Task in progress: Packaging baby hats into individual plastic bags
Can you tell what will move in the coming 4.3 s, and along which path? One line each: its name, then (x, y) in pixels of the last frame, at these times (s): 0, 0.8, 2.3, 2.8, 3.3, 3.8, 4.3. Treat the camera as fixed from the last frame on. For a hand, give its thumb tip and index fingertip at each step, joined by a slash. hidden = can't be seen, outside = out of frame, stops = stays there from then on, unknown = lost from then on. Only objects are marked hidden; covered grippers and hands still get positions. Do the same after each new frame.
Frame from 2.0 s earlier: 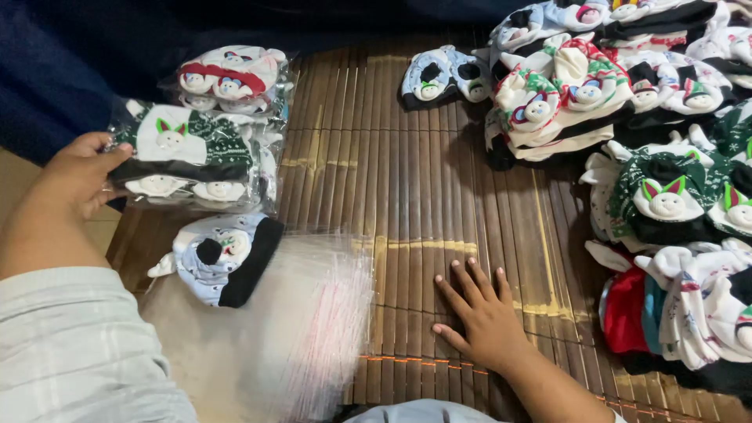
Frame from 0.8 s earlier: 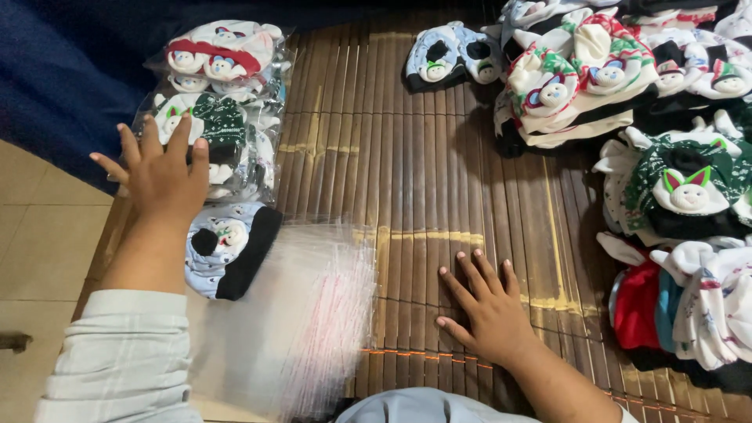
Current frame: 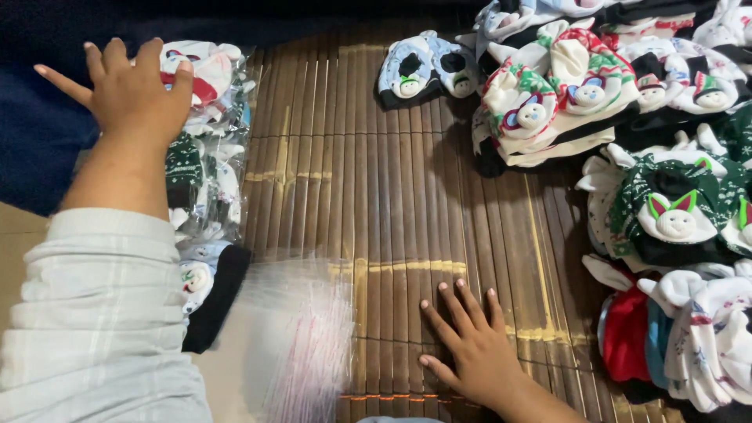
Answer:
light blue baby hat with two ears: (424, 71) (424, 71) (424, 71) (424, 71) (423, 71) (397, 146) (450, 246)
light blue baby bootie: (408, 69) (408, 69) (408, 69) (408, 69) (403, 72) (376, 155) (427, 269)
light blue baby bootie: (455, 68) (455, 68) (455, 68) (455, 68) (450, 67) (428, 149) (486, 279)
left hand: (183, 62)/(156, 45) (200, 81)/(167, 61) (410, 230)/(401, 206) (429, 241)/(408, 221) (427, 241)/(404, 211) (400, 231)/(380, 197) (442, 291)/(439, 274)
right hand: (422, 357)/(427, 300) (420, 357)/(424, 300) (424, 232)/(430, 195) (418, 107)/(414, 76) (418, 96)/(415, 90) (390, 185)/(386, 165) (431, 301)/(430, 287)

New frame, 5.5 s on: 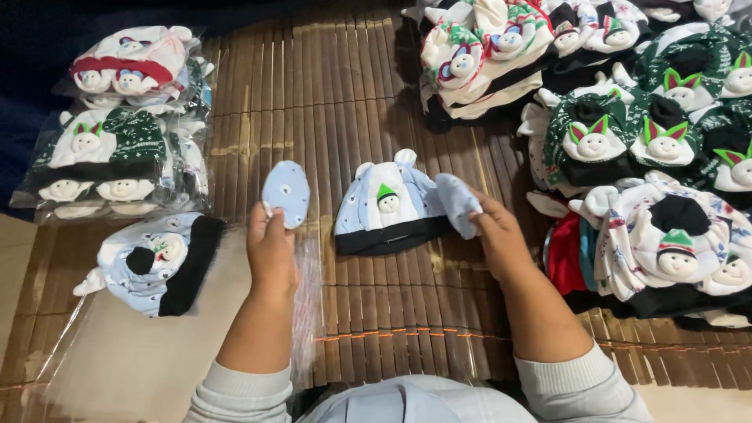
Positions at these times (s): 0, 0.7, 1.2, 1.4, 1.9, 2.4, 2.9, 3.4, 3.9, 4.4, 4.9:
light blue baby hat with two ears: (390, 208) (390, 208) (393, 203) (405, 222) (407, 223) (384, 220) (387, 228) (395, 232) (409, 236) (390, 227) (394, 225)
light blue baby bootie: (286, 195) (308, 203) (306, 210) stops
light blue baby bootie: (459, 204) (468, 190) stops
left hand: (282, 211)/(273, 190) (333, 245)/(335, 208) (382, 242)/(386, 204) (354, 226)/(357, 205) (348, 230)/(356, 200) (342, 235)/(361, 212) (375, 238)/(368, 215) (391, 206)/(383, 179) (419, 208)/(406, 179) (421, 260)/(422, 213) (395, 255)/(412, 216)
right hand: (472, 216)/(465, 191) (451, 228)/(443, 191) (432, 223)/(431, 210) (439, 230)/(443, 210) (481, 214)/(451, 201) (443, 245)/(411, 216) (410, 268)/(388, 249) (390, 281)/(391, 278) (404, 298)/(402, 288) (450, 255)/(438, 235) (472, 235)/(467, 195)

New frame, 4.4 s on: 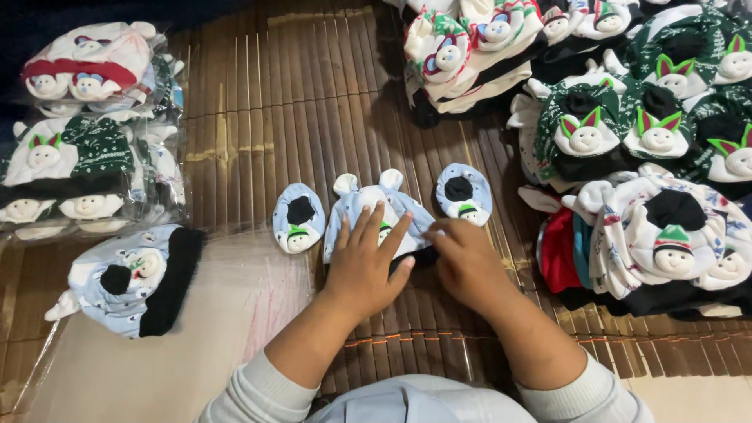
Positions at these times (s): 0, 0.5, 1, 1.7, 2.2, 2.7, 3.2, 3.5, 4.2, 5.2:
light blue baby hat with two ears: (378, 228) (382, 225) (380, 224) (388, 211) (383, 213) (386, 217) (389, 218) (395, 220) (389, 216) (389, 216)
light blue baby bootie: (298, 217) (298, 217) (298, 217) (298, 217) (298, 217) (298, 217) (298, 217) (298, 217) (298, 217) (368, 172)
light blue baby bootie: (464, 195) (459, 191) (468, 198) (379, 249) (404, 252) (425, 255) stops
left hand: (411, 261)/(410, 212) (385, 255)/(401, 215) (382, 242)/(384, 219) (362, 208)/(362, 192) (381, 222)/(385, 211) (385, 242)/(389, 224) (382, 238)/(387, 229) (380, 233)/(383, 232) (377, 251)/(385, 227) (375, 249)/(386, 223)
right hand: (441, 254)/(428, 234) (462, 230)/(456, 190) (494, 213)/(489, 178) (388, 277)/(364, 260) (416, 249)/(411, 237) (437, 254)/(434, 241) (453, 238)/(446, 227) (462, 248)/(454, 235) (421, 228)/(418, 218) (413, 193)/(395, 164)

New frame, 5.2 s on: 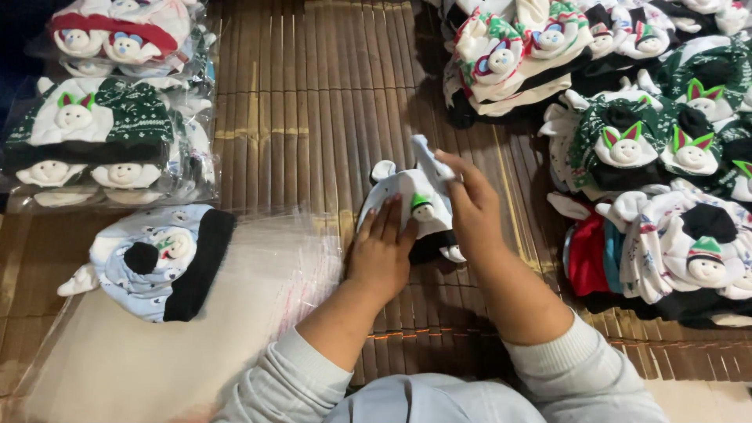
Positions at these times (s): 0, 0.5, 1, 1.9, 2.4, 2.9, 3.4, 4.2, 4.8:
light blue baby bootie: (432, 162) (447, 208) (453, 209) (419, 249) (403, 250) (401, 260) (399, 269) (420, 268) (420, 268)
left hand: (402, 243)/(416, 218) (396, 249)/(407, 219) (391, 237)/(394, 233) (383, 220)/(380, 213) (382, 237)/(383, 224) (383, 238)/(388, 225) (361, 259)/(373, 241) (363, 253)/(369, 256) (390, 259)/(399, 262)
right hand: (451, 189)/(437, 159) (439, 244)/(425, 222) (451, 242)/(438, 220) (398, 271)/(385, 251) (380, 275)/(385, 254) (378, 267)/(385, 248) (397, 296)/(396, 263) (472, 245)/(470, 239) (476, 252)/(477, 245)

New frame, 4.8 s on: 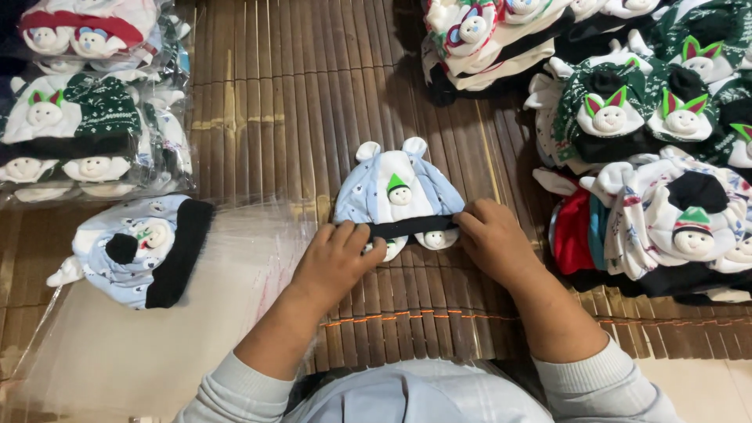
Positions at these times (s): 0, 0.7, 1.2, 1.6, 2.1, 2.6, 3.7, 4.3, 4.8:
clear plastic bag: hidden hidden hidden hidden hidden hidden hidden (236, 303) (306, 254)
left hand: (368, 238)/(377, 241) (361, 234)/(360, 241) (358, 234)/(368, 232) (361, 231)/(371, 214) (390, 209)/(381, 169) (387, 210)/(376, 170) (232, 284)/(226, 278) (228, 280)/(221, 254) (268, 280)/(231, 251)
right hand: (462, 230)/(461, 223) (463, 229)/(466, 227) (468, 230)/(466, 218) (465, 231)/(463, 216) (396, 204)/(399, 168) (395, 206)/(400, 169) (328, 255)/(321, 213) (287, 253)/(275, 258) (381, 205)/(368, 212)

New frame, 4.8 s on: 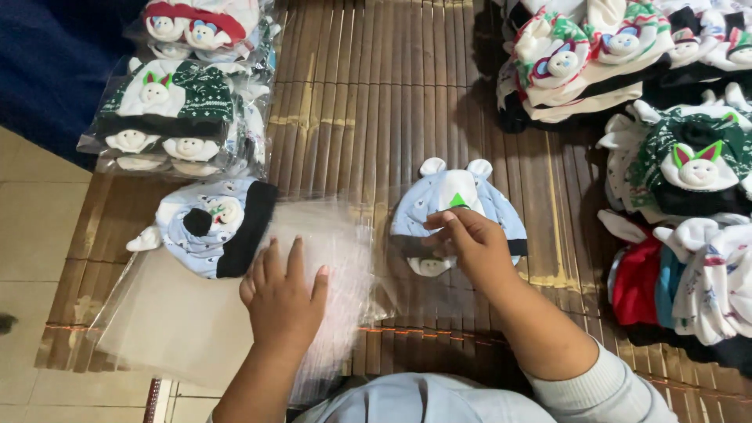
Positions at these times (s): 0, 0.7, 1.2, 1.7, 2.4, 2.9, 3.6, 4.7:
light blue baby hat with two ears: (458, 213) (458, 213) (458, 209) (522, 217) (517, 219) (503, 206) stops
light blue baby bootie: (430, 262) (430, 262) (430, 262) (516, 274) (525, 273) (518, 274) hidden hidden
light blue baby bootie: (497, 259) (497, 259) (497, 259) (572, 254) hidden hidden hidden hidden
clear plastic bag: (382, 256) (363, 218) (364, 211) (385, 217) (394, 195) (394, 195) (394, 195) (382, 184)
left hand: (326, 273)/(296, 239) (355, 247)/(332, 213) (358, 244)/(349, 206) (354, 234)/(380, 208) (472, 282)/(486, 237) (470, 258)/(475, 250) (464, 277)/(483, 236) (384, 243)/(381, 226)
right hand: (448, 218)/(432, 223) (509, 206)/(533, 200) (493, 232)/(516, 226) (566, 216)/(580, 196) (528, 229)/(571, 202) (505, 247)/(516, 206) (492, 255)/(494, 220) (493, 255)/(497, 219)

